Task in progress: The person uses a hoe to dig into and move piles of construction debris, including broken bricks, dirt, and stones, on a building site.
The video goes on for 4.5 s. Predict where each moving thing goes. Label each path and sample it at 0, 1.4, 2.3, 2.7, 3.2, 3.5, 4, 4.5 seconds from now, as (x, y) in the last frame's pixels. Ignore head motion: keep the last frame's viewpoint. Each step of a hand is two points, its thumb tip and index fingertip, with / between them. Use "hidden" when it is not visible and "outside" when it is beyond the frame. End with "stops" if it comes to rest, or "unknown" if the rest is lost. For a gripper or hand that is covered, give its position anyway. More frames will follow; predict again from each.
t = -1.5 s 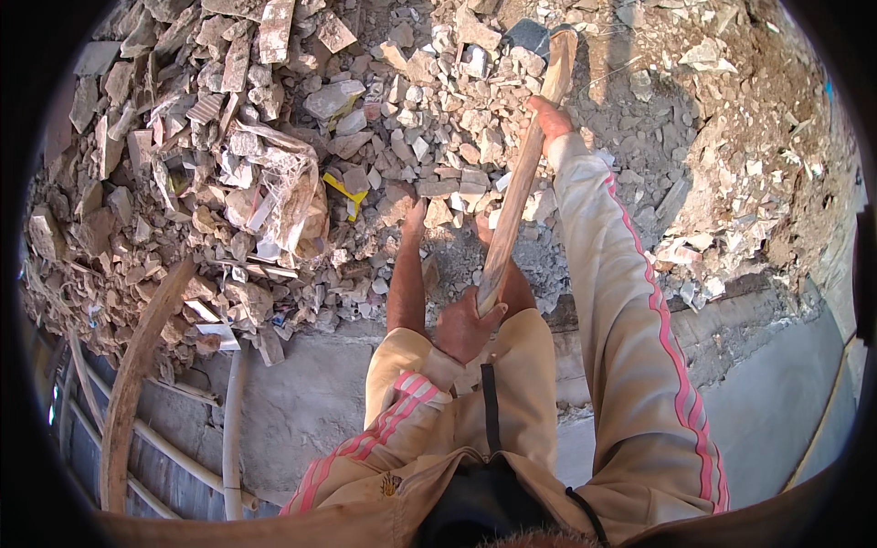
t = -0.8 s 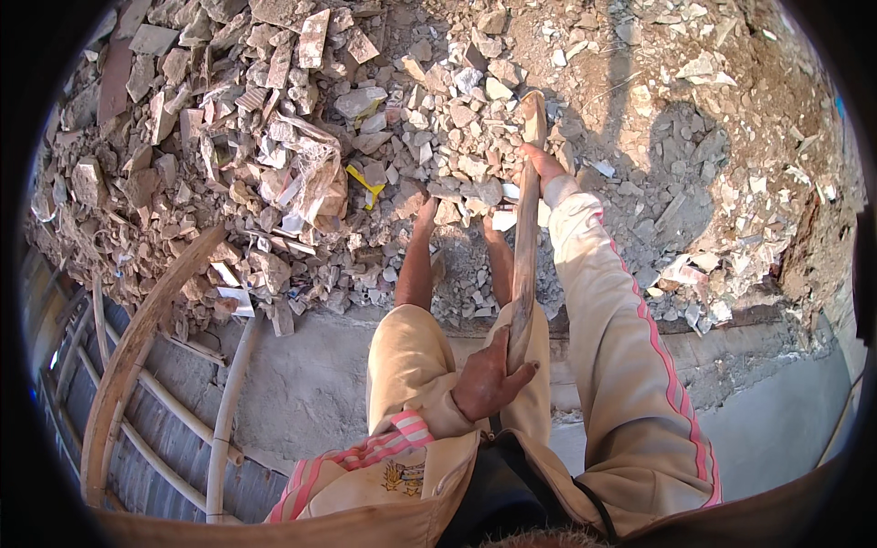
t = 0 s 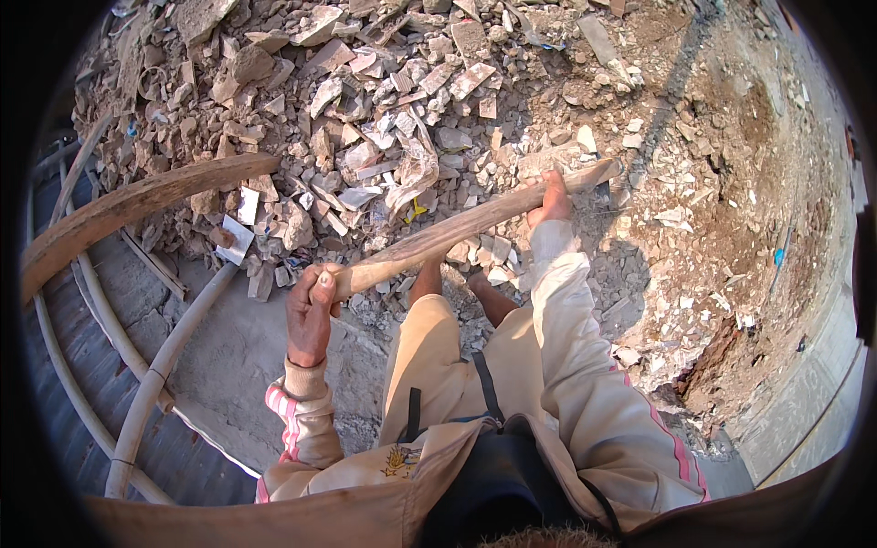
wooden-handled hoe with metal blade: (486, 215) (543, 192) (504, 246) (519, 253) (518, 236) (511, 233) (549, 271) (600, 300)
left hand: (325, 274)/(341, 275) (490, 261)/(491, 252) (460, 338)/(453, 329) (497, 318)/(484, 307) (515, 257)/(501, 253) (510, 250)/(493, 249) (549, 340)/(533, 321) (592, 374)/(579, 352)
right hand: (548, 171)/(549, 176) (565, 164)/(577, 168) (502, 224)/(509, 229) (511, 225)/(506, 229) (506, 218)/(505, 218) (501, 214)/(498, 218) (541, 256)/(540, 259) (596, 284)/(592, 287)

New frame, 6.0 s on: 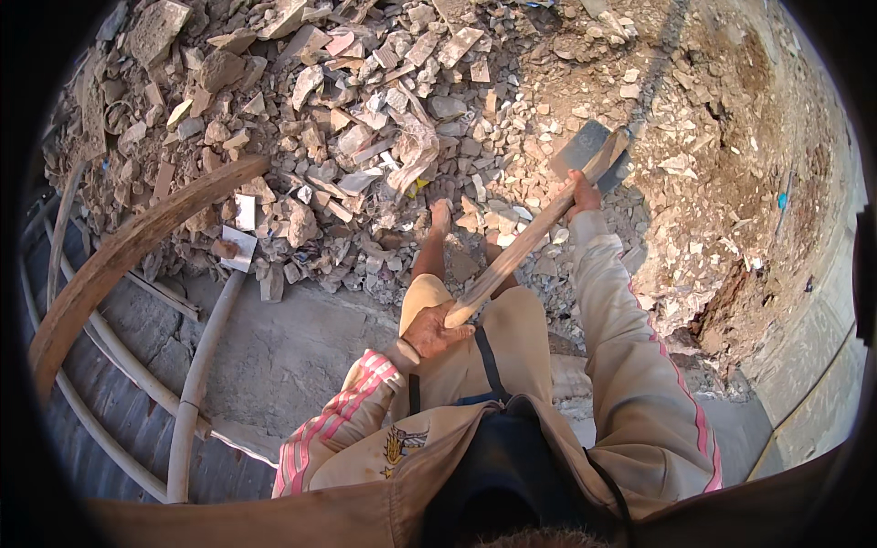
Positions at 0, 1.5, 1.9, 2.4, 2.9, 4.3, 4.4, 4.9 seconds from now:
wooden-handled hoe with metal blade: (545, 222) (518, 242) (530, 196) (507, 180) (484, 221) (535, 222) (539, 231) (631, 296)
left hand: (470, 332)/(468, 308) (486, 343)/(473, 331) (489, 294)/(481, 281) (476, 279)/(471, 262) (466, 323)/(455, 316) (548, 294)/(541, 295) (553, 304)/(546, 304) (629, 370)/(614, 366)
right hand: (572, 170)/(577, 171) (512, 223)/(510, 227) (529, 172)/(538, 173) (504, 156)/(515, 158) (477, 198)/(483, 200) (516, 230)/(516, 231) (519, 237)/(518, 239) (618, 292)/(612, 292)

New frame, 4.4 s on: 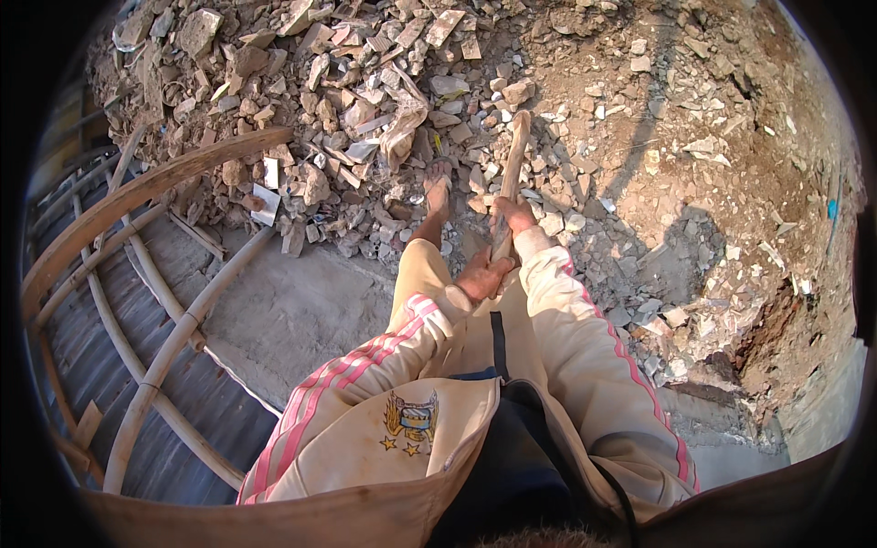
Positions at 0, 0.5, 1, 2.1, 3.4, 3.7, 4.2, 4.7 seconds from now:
wooden-handled hoe with metal blade: (510, 189) (611, 264) (577, 244) (536, 228) (541, 319) (574, 311) (649, 319) (667, 319)
left hand: (514, 263)/(511, 265) (595, 353)/(580, 347) (410, 321)/(423, 318) (286, 238)/(286, 201) (328, 85)/(326, 73) (393, 149)/(384, 131) (491, 300)/(485, 281) (521, 322)/(512, 308)
right hand: (496, 199)/(498, 202) (604, 263)/(598, 265) (685, 191)/(672, 194) (695, 244)/(684, 235) (583, 358)/(575, 349) (622, 351)/(615, 342) (653, 312)/(647, 310) (671, 311)/(665, 308)

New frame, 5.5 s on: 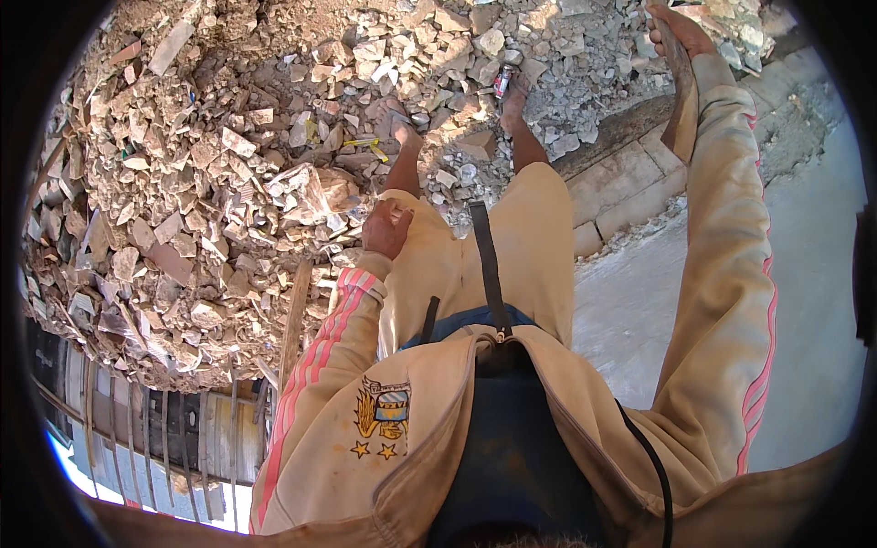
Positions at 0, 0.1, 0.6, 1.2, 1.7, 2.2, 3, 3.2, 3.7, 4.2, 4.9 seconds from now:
wooden-handled hoe with metal blade: (680, 62) (666, 59) (650, 36) (630, 35) (623, 26) (611, 36) (574, 37) (563, 46) (460, 38) (438, 77) (463, 29)
left hand: (410, 213)/(400, 205) (411, 221)/(401, 209) (402, 231)/(395, 219) (398, 232)/(391, 219) (402, 227)/(395, 215) (427, 211)/(416, 201) (558, 147)/(530, 123) (532, 162)/(512, 143) (506, 152)/(500, 142) (500, 165)/(501, 173) (507, 141)/(501, 135)
right hand: (641, 5)/(643, 16) (632, 1)/(634, 12) outside/(620, 6) (601, 0)/(608, 10) (599, 7)/(607, 19) (585, 14)/(600, 18) outside outside outside (414, 46)/(420, 32) (432, 8)/(443, 3)

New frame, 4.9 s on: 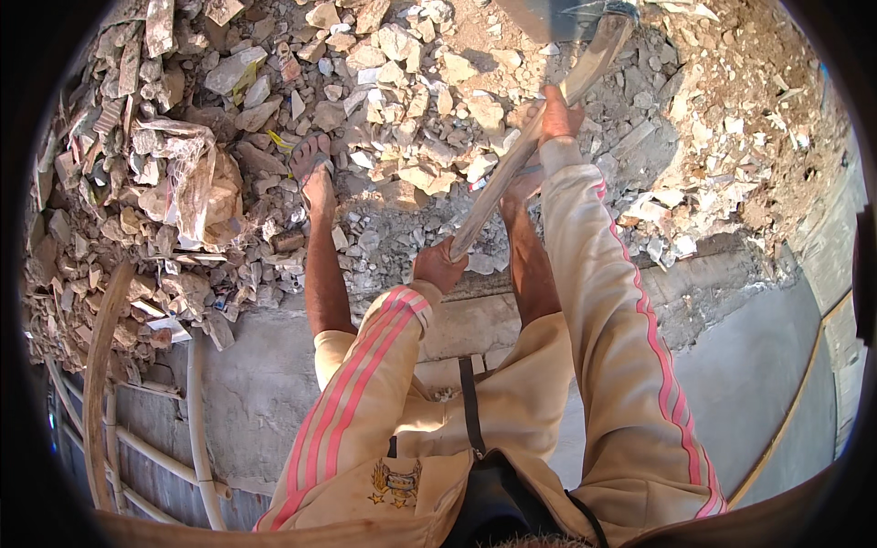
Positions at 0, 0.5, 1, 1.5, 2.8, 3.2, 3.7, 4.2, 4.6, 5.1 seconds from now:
wooden-handled hoe with metal blade: (537, 130) (501, 163) (521, 140) (512, 179) (457, 219) (576, 285) (531, 445) hidden (388, 522) (633, 390)
left hand: (468, 263)/(460, 248) (440, 335)/(434, 322) (469, 279)/(462, 266) (440, 331)/(433, 323) (467, 378)/(451, 362) (593, 468)/(570, 420) outside outside outside/(219, 537) outside/(517, 505)
right hand: (542, 87)/(549, 90) (483, 154)/(494, 150) (520, 104)/(530, 105) (502, 158)/(510, 158) (444, 161)/(445, 167) (547, 165)/(536, 172) (732, 151)/(693, 128) unknown

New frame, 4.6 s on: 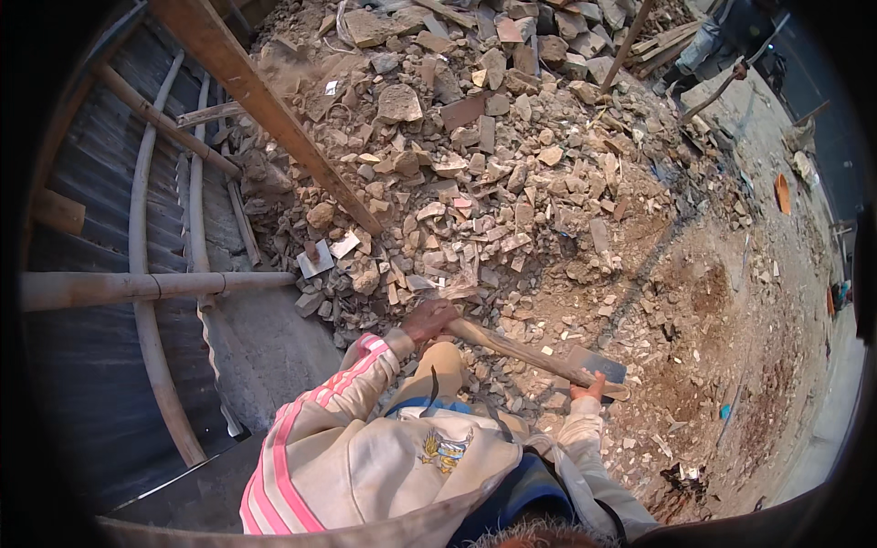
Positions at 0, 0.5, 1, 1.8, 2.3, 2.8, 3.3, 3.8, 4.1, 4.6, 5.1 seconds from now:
wooden-handled hoe with metal blade: (537, 359) (548, 480) (535, 465) (549, 390) (511, 352) (512, 365) (493, 390) (532, 401) (561, 413) (428, 210) (496, 309)
left hand: (448, 309)/(444, 321) (552, 405)/(544, 398) (583, 420)/(576, 407) (477, 418)/(474, 408) (479, 401)/(474, 400) (473, 417)/(468, 413) (460, 438)/(447, 430) (539, 438)/(522, 426) (558, 415)/(551, 399) (245, 194)/(254, 202) (363, 276)/(367, 288)
right hand: (596, 367)/(590, 368) (559, 504)/(556, 499) (539, 477)/(534, 475) (570, 376)/(568, 380) (525, 324)/(529, 330) (517, 347)/(518, 350) (498, 374)/(495, 378) (532, 378)/(529, 382) (577, 395)/(573, 399) (468, 208)/(469, 209) (548, 304)/(546, 304)

